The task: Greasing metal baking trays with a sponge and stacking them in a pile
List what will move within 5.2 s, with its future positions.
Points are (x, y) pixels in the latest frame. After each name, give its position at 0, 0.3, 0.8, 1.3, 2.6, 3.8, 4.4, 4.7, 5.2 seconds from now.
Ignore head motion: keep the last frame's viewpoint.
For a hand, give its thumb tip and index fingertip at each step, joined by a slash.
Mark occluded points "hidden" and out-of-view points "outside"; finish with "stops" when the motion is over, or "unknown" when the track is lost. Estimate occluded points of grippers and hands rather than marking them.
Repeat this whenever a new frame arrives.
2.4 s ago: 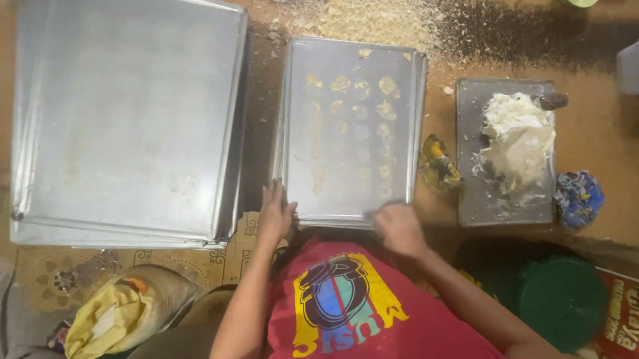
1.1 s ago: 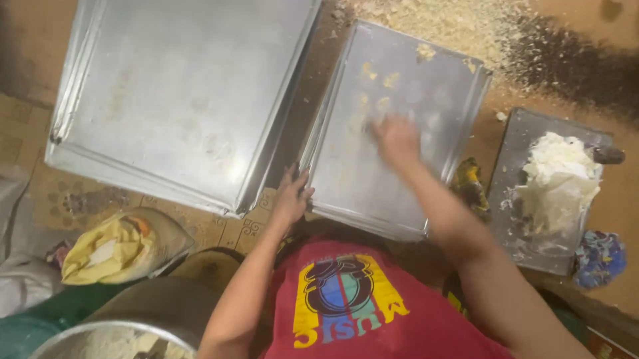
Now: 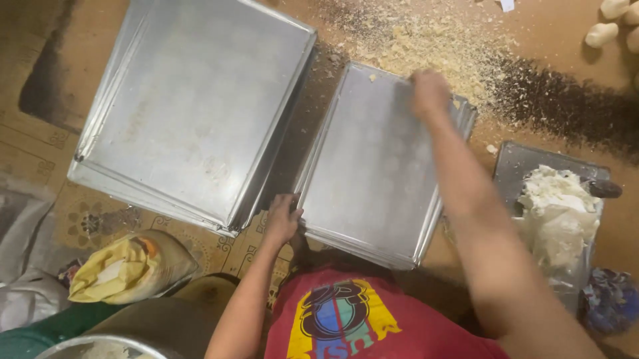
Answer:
small metal scraper: (412, 82) (421, 185) (400, 157) (398, 201) (333, 221) (411, 94) (477, 144) (481, 122) (477, 153)
metal baking tray: (380, 163) (385, 166) (285, 114) (202, 103) stops
metal baking tray: hidden hidden (391, 163) (391, 163) (391, 163) (391, 163) (430, 150) (432, 132) (373, 167)
left hand: (303, 212)/(300, 198) (314, 213)/(305, 208) (221, 181)/(221, 150) (318, 217)/(322, 181) (311, 217)/(313, 188) (307, 216)/(312, 188) (387, 181)/(384, 170) (392, 148)/(399, 114) (308, 183)/(301, 161)
right hand: (417, 92)/(413, 84) (428, 206)/(431, 187) (407, 178)/(396, 161) (405, 218)/(399, 209) (338, 230)/(336, 223) (423, 97)/(417, 96) (482, 153)/(485, 145) (496, 137)/(491, 122) (462, 217)/(469, 205)

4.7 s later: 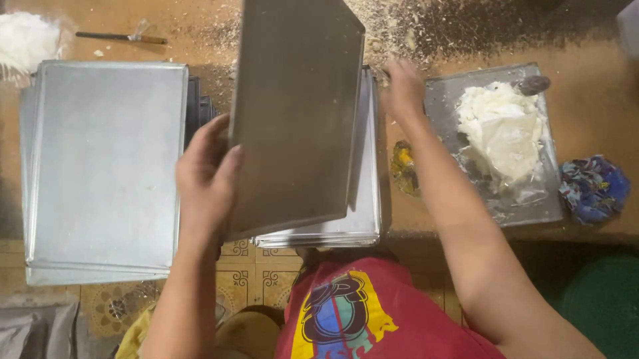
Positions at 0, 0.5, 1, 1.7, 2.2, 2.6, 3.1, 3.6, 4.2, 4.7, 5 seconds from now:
small metal scraper: (385, 76) (395, 107) stops
yellow greasing sponge: (404, 167) (402, 161) (351, 115) (344, 89) (332, 81) (243, 92) (262, 166) (292, 195) (297, 163) (294, 188) (241, 131)
metal baking tray: (295, 115) (300, 161) (307, 157) (307, 157) (307, 157) (307, 157) (307, 157) (306, 151) (100, 175) (94, 172) (94, 172)
left hand: (238, 150)/(229, 117) (241, 202)/(227, 185) (278, 188)/(260, 174) (278, 186)/(261, 173) (280, 186)/(265, 172) (280, 188)/(262, 174) (262, 197)/(230, 188) (259, 226)/(250, 203) outside (258, 229)/(247, 214) (261, 231)/(252, 215)
right hand: (393, 87)/(381, 75) (409, 172)/(411, 158) (359, 120)/(367, 119) (352, 95)/(359, 100) (339, 83)/(340, 78) (251, 94)/(254, 94) (273, 171)/(273, 168) (305, 200)/(302, 198) (309, 166)/(310, 156) (310, 197)/(312, 191) (254, 132)/(257, 126)

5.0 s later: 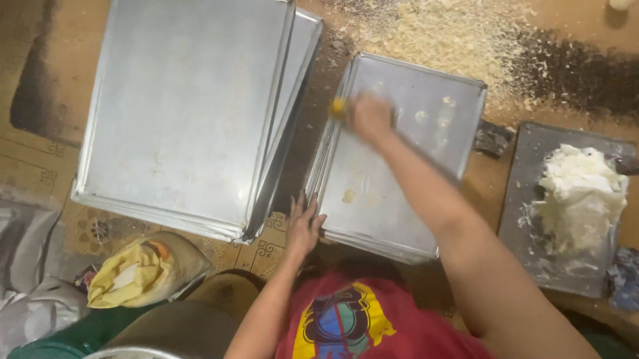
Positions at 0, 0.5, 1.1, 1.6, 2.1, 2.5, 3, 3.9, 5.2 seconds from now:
small metal scraper: (493, 139) (493, 139) (493, 139) (493, 139) (493, 139) (483, 137) (496, 157) (397, 147) (443, 111)
yellow greasing sponge: (340, 109) (331, 209) (454, 154) (373, 64) (509, 169) (482, 205) stops
left hand: (326, 218)/(317, 197) (326, 217)/(315, 192) (369, 183)/(353, 162) (361, 181)/(349, 160) (362, 183)/(346, 160) (354, 184)/(335, 157) (330, 213)/(318, 190) (324, 213)/(317, 192) (322, 215)/(315, 203)
right hand: (350, 113)/(354, 108) (340, 215)/(340, 210) (461, 164)/(466, 165) (377, 69)/(376, 64) (502, 176)/(511, 175) (484, 149)/(484, 123) (490, 160)/(494, 155) (398, 147)/(399, 147) (450, 130)/(444, 108)

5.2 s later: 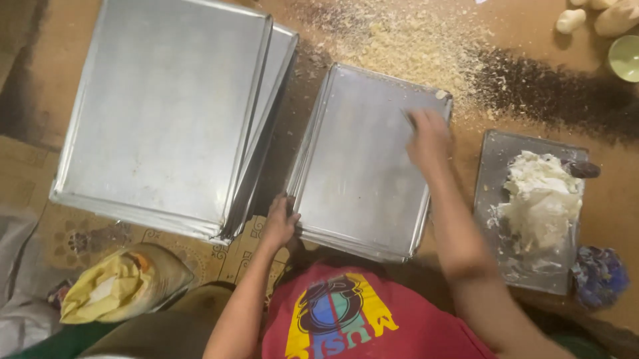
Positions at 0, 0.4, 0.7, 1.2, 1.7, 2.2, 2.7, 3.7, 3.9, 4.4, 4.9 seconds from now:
small metal scraper: (410, 120) (488, 122) (402, 152) (382, 177) (404, 113) (374, 122) (344, 124) (422, 106) (460, 133) (459, 162) (459, 162)
yellow greasing sponge: (450, 207) (450, 207) (450, 207) (450, 207) (450, 207) (450, 207) (450, 207) (450, 207) (450, 207) (450, 190) (316, 97)
metal baking tray: (372, 160) (410, 144) (296, 113) (169, 112) stops
stained metal baking tray: hidden (377, 163) (377, 163) (377, 163) (377, 163) (377, 163) (377, 163) (418, 125) (397, 123) (370, 157) (369, 159)
left hand: (299, 218)/(293, 206) (365, 181)/(361, 154) (240, 188)/(226, 151) (281, 203)/(282, 168) (304, 219)/(298, 193) (299, 218)/(299, 196) (300, 215)/(300, 193) (398, 172)/(407, 144) (370, 159)/(369, 118) (312, 204)/(293, 179) (299, 219)/(290, 198)
right hand: (418, 137)/(411, 117) (466, 145)/(466, 124) (401, 157)/(393, 149) (382, 186)/(380, 173) (412, 113)/(410, 112) (382, 125)/(379, 121) (339, 121)/(347, 125) (436, 121)/(435, 108) (473, 144)/(472, 128) (449, 200)/(456, 188) (328, 101)/(331, 98)

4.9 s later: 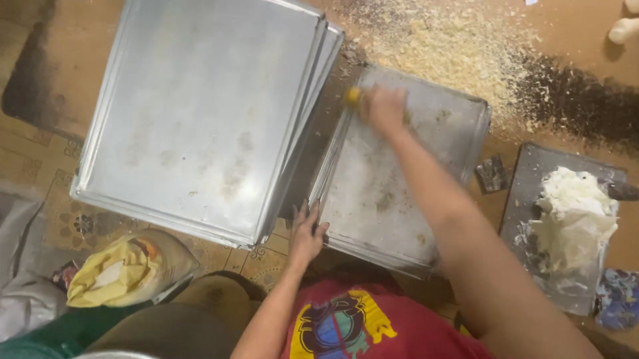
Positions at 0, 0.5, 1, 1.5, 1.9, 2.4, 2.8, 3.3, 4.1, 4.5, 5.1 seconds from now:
yellow greasing sponge: (355, 99) (327, 222) (428, 250) (469, 107) (362, 83) (441, 192) (414, 188) (412, 200) (333, 197) (361, 238) (452, 93)
stained metal baking tray: (401, 168) (401, 168) (401, 168) (401, 168) (401, 168) (407, 167) (368, 128) (191, 94) stops
left hand: (328, 226)/(319, 203) (328, 231)/(323, 208) (378, 190)/(359, 168) (371, 191)/(362, 171) (369, 191)/(363, 172) (333, 196)/(329, 187) (297, 192)/(291, 179) (325, 207)/(326, 171) (335, 223)/(326, 195) (376, 183)/(358, 159) (370, 179)/(361, 158)
right hand: (366, 102)/(369, 100) (335, 230)/(335, 225) (426, 266)/(434, 261) (470, 109)/(476, 109) (361, 86)/(363, 83) (442, 200)/(449, 197) (413, 186)/(425, 178) (416, 203)/(420, 195) (335, 204)/(338, 206) (357, 242)/(363, 240) (456, 97)/(446, 93)

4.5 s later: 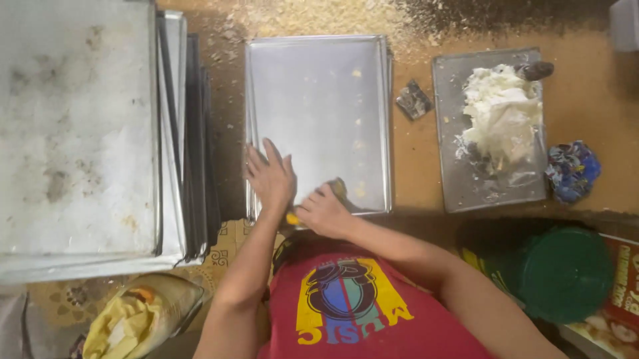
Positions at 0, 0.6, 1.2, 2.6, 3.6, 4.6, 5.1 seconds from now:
small metal scraper: (413, 101) (413, 101) (413, 101) (339, 118) (301, 79) (394, 67) (331, 102)
yellow greasing sponge: (298, 213) (335, 41) (414, 114) hidden (412, 156) (412, 156) hidden
metal baking tray: (318, 128) (318, 128) (318, 128) (318, 128) (318, 128) (322, 130) (259, 113)
left hand: (290, 157)/(263, 140) (286, 154)/(272, 137) (289, 155)/(277, 138) (270, 207)/(256, 190) (261, 214)/(258, 192) (264, 191)/(255, 189) (219, 191)/(206, 165)
right hand: (297, 218)/(303, 215) (341, 42)/(331, 41) (413, 120)/(427, 110) (345, 118)/(346, 121) (306, 88)/(297, 79) (399, 69)/(393, 61) (335, 108)/(318, 103)

